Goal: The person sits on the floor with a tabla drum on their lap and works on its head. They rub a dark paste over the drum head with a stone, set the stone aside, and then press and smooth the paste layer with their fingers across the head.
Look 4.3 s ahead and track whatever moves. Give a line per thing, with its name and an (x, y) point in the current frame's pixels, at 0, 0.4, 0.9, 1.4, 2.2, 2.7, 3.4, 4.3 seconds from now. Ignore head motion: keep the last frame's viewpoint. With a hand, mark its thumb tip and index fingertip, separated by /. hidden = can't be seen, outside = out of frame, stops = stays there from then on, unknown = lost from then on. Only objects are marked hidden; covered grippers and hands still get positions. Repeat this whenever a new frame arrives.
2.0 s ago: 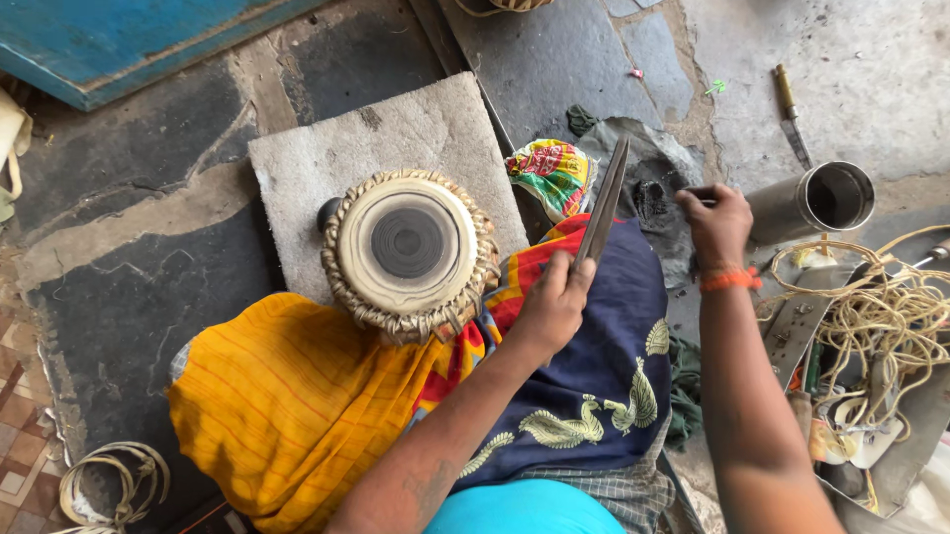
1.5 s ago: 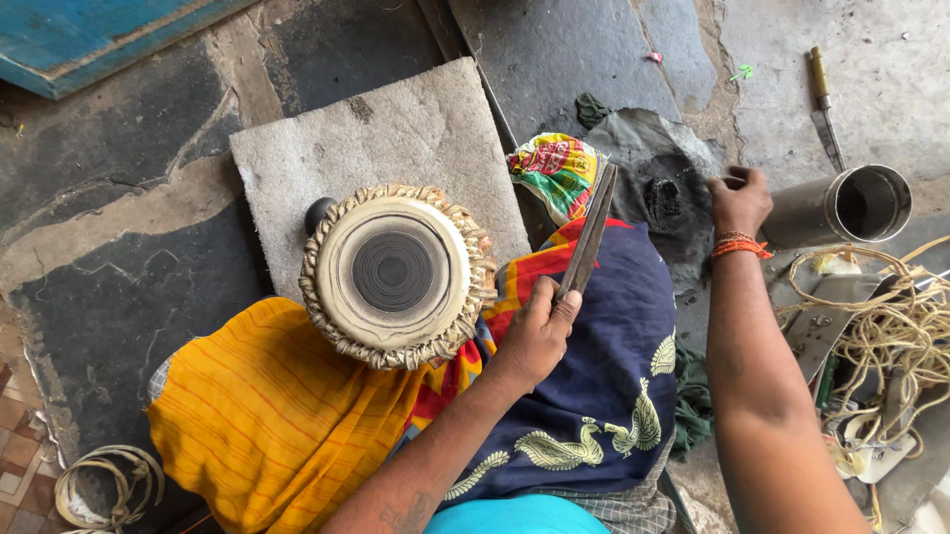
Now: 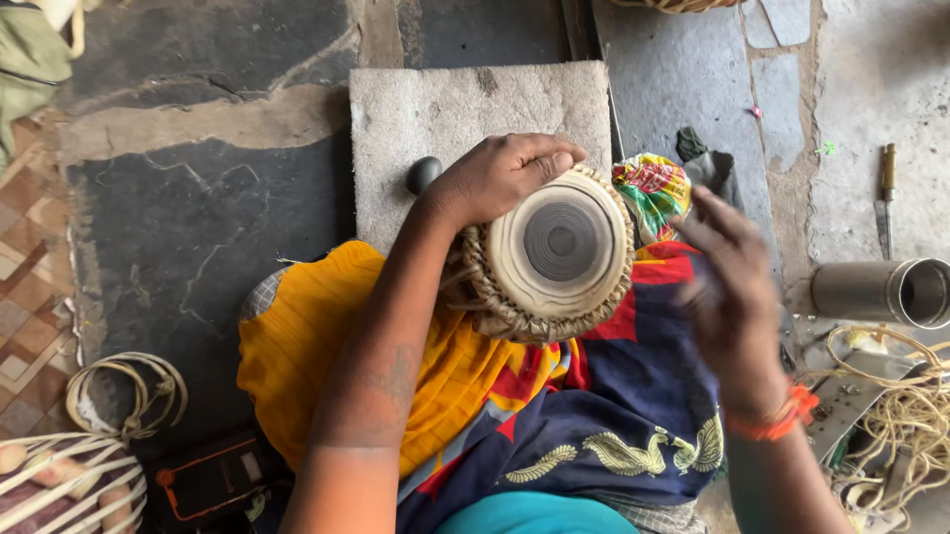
left hand: (569, 159)/(577, 155) (582, 173)/(591, 161) (579, 174)/(587, 162) (590, 182)/(589, 156) (577, 185)/(578, 168) stops
right hand: (664, 275)/(677, 218) (570, 339)/(573, 256) (551, 329)/(571, 250) (625, 265)/(631, 212) (560, 335)/(567, 262) (548, 329)/(562, 256) (571, 320)/(573, 252) (559, 326)/(566, 254)

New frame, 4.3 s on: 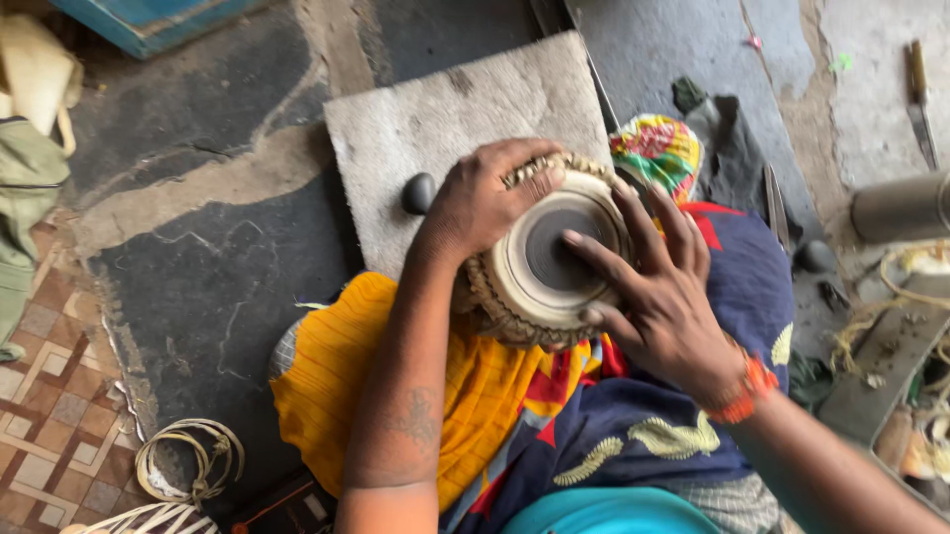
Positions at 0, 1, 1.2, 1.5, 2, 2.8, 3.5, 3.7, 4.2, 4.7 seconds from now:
tabla drum: (567, 248) (558, 240) (560, 245) (562, 245) (561, 237) (562, 245) (554, 234) (559, 245) (556, 249) (557, 253)
left hand: (561, 175)/(556, 151) (561, 175)/(547, 136) (561, 181)/(549, 147) (562, 181)/(550, 146) (552, 164)/(538, 132) (557, 172)/(544, 142) (540, 162)/(515, 132) (559, 170)/(540, 119) (559, 184)/(554, 156) (555, 184)/(549, 156)
right hand: (573, 325)/(566, 248) (581, 302)/(578, 232) (575, 323)/(567, 248) (568, 323)/(560, 246) (545, 292)/(554, 219) (575, 324)/(559, 252) (566, 272)/(575, 205) (622, 239)/(617, 179) (569, 330)/(564, 251) (561, 336)/(551, 258)

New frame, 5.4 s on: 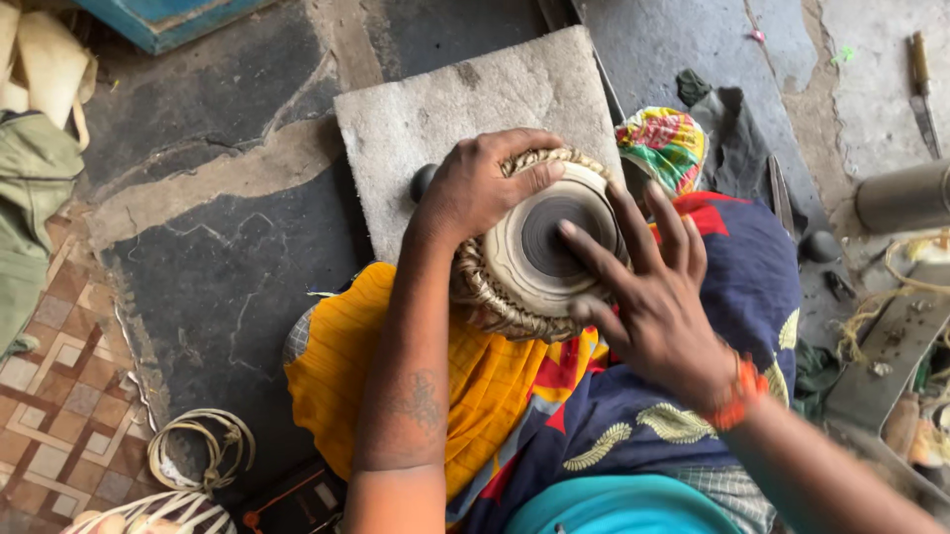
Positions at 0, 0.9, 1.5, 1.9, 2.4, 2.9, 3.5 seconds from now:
left hand: (559, 170)/(553, 144) (568, 170)/(561, 142) (573, 173)/(566, 142) (569, 163)/(561, 134) (574, 162)/(563, 138) (569, 167)/(558, 146) (571, 161)/(562, 124)
right hand: (564, 310)/(562, 235) (578, 313)/(571, 241) (574, 316)/(572, 241) (553, 319)/(548, 242) (592, 293)/(584, 227) (583, 307)/(583, 234) (611, 243)/(609, 180)

